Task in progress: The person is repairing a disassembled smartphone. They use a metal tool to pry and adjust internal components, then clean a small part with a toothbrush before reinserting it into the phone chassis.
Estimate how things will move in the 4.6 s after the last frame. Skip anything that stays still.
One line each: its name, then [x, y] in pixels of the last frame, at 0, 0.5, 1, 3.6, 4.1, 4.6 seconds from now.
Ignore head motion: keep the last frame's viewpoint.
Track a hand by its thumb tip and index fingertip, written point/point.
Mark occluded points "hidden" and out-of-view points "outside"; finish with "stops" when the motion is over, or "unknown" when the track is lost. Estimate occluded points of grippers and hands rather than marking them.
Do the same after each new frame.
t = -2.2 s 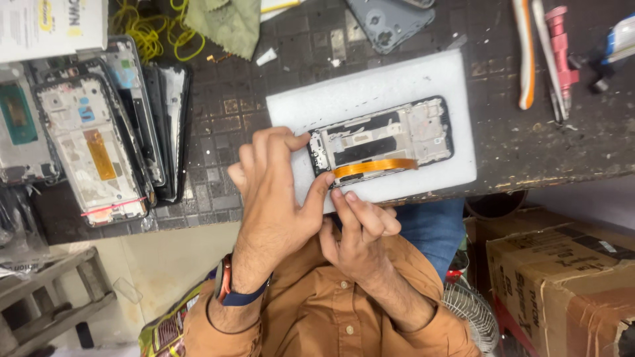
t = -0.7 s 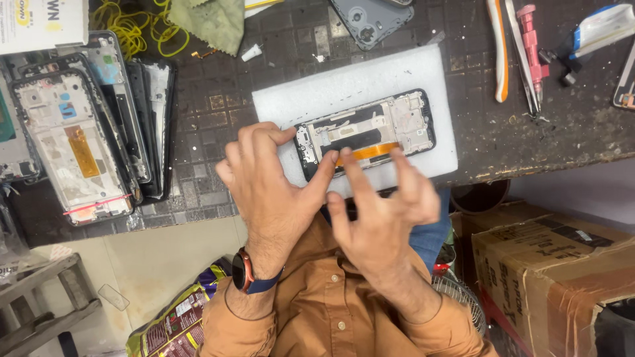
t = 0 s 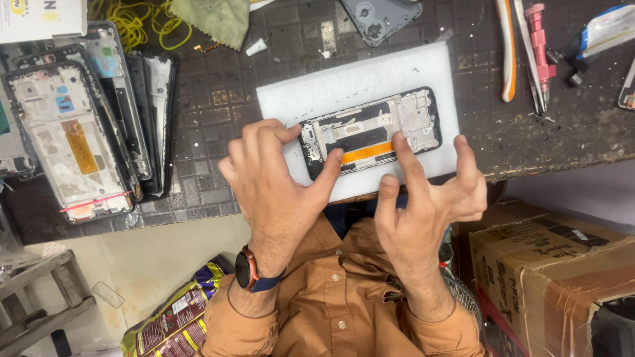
right hand: [389, 174]/[397, 145] [382, 178]/[403, 145] [372, 254]/[405, 235] outside unknown

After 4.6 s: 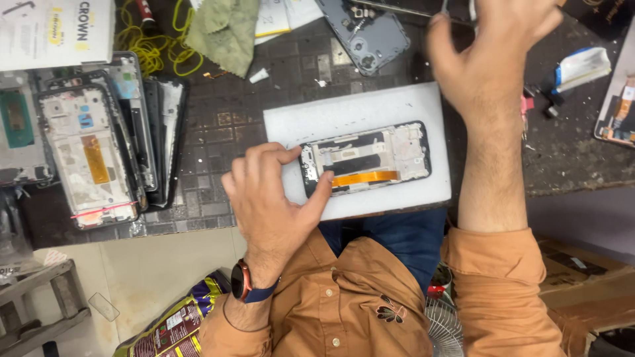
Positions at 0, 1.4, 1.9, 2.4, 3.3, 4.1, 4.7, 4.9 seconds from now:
grey phone back cover: [363, 26] [363, 26] [355, 28] [346, 31] [342, 43] stops
small black camera module: hidden hidden hidden hidden hidden hidden [379, 23] [385, 41]
right hand: [431, 39]/[444, 0] [439, 24]/outside unknown

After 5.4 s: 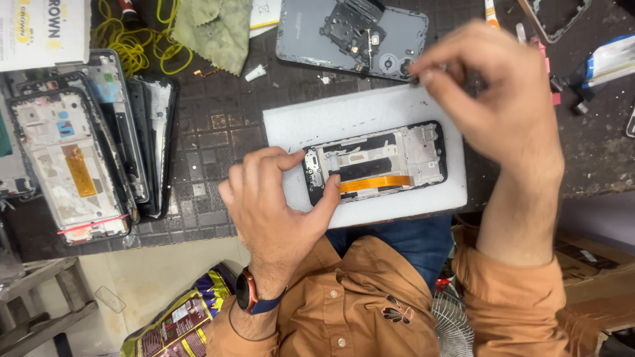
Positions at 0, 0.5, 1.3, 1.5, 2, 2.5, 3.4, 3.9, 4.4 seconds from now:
small black camera module: [414, 78] [427, 131] stops
right hand: [432, 74]/[425, 67] [439, 131]/[433, 125] [442, 130]/[431, 129] [440, 129]/[429, 122] [445, 131]/[440, 125] [438, 137]/[438, 125] [432, 132]/[439, 128] [439, 137]/[438, 126] [435, 136]/[441, 128]

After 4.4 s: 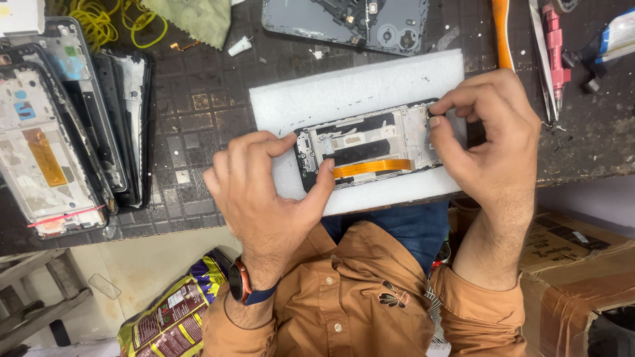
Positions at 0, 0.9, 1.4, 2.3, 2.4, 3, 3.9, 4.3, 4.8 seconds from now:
right hand: [436, 116]/[444, 107] [438, 116]/[444, 105] [437, 118]/[437, 103] [440, 120]/[440, 116] [440, 119]/[441, 117] [440, 120]/[438, 110] [452, 114]/[437, 115] [452, 111]/[446, 96] [449, 117]/[441, 110]

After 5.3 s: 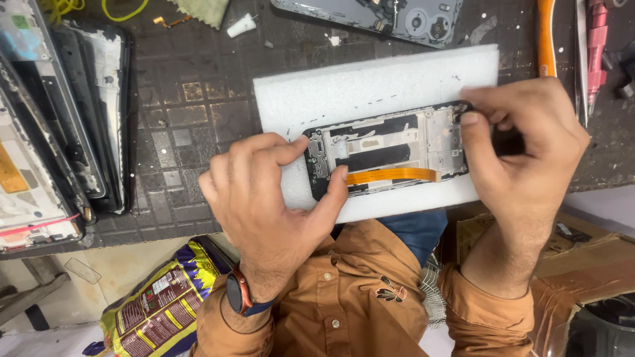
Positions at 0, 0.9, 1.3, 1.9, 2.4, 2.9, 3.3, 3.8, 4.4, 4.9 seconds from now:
small black camera module: [459, 115] [517, 121] [533, 127] [510, 117] [492, 99] [492, 89] [496, 101] [471, 124] [461, 128] [454, 130]
right hand: [477, 116]/[476, 99] [530, 115]/[531, 118] [549, 116]/[548, 122] [532, 114]/[536, 118] [519, 117]/[537, 113] [495, 105]/[501, 81] [499, 104]/[516, 104] [482, 123]/[489, 128] [473, 127]/[480, 131] [468, 139]/[469, 132]

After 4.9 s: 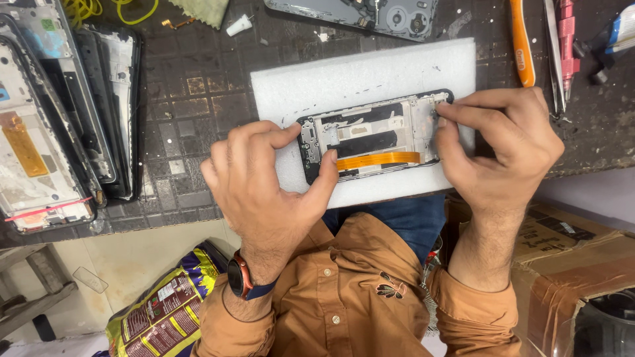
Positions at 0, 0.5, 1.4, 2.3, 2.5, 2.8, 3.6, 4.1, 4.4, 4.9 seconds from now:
left hand: [328, 154]/[291, 135] [327, 154]/[291, 135] [327, 155]/[291, 136] [324, 154]/[291, 136] [324, 152]/[289, 128] [345, 85]/[317, 49] outside outside outside [335, 7]/outside
right hand: [449, 119]/[448, 111] [457, 116]/[455, 108] [443, 117]/[452, 97] [486, 101]/[477, 97] [486, 100]/[473, 101] [486, 93]/[476, 94] [488, 90]/[480, 86] [486, 89]/[478, 87] stops

